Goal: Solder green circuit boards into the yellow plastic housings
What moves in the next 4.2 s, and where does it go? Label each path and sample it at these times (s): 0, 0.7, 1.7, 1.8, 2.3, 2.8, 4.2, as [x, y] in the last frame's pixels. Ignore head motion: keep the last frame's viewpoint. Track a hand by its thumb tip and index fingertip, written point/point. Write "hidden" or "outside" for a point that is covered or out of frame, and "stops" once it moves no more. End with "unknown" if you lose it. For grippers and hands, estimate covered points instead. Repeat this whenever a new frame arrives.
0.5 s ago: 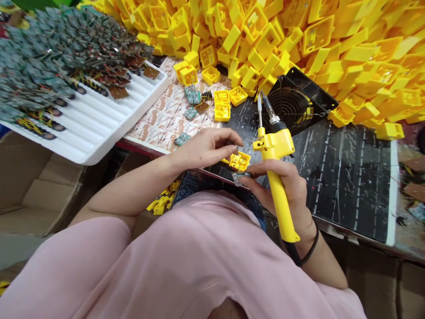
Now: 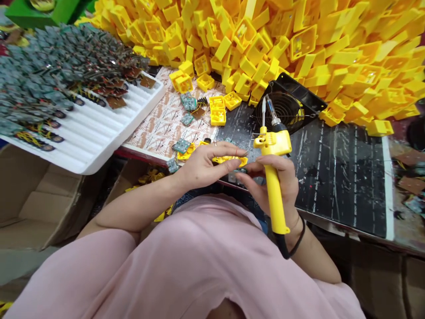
yellow soldering gun: [274, 170] hidden [282, 204] [293, 205] [284, 203] [307, 197] [318, 205]
yellow plastic housing: [231, 160] [234, 163] [236, 163] [235, 164] [235, 163] [234, 163] [240, 163]
small green circuit board: [239, 173] [229, 144] hidden hidden hidden hidden hidden
left hand: [245, 162]/[249, 160] [227, 153]/[226, 155] [231, 156]/[229, 159] [231, 156]/[228, 158] [232, 156]/[229, 157] [229, 155]/[226, 156] [233, 162]/[230, 164]

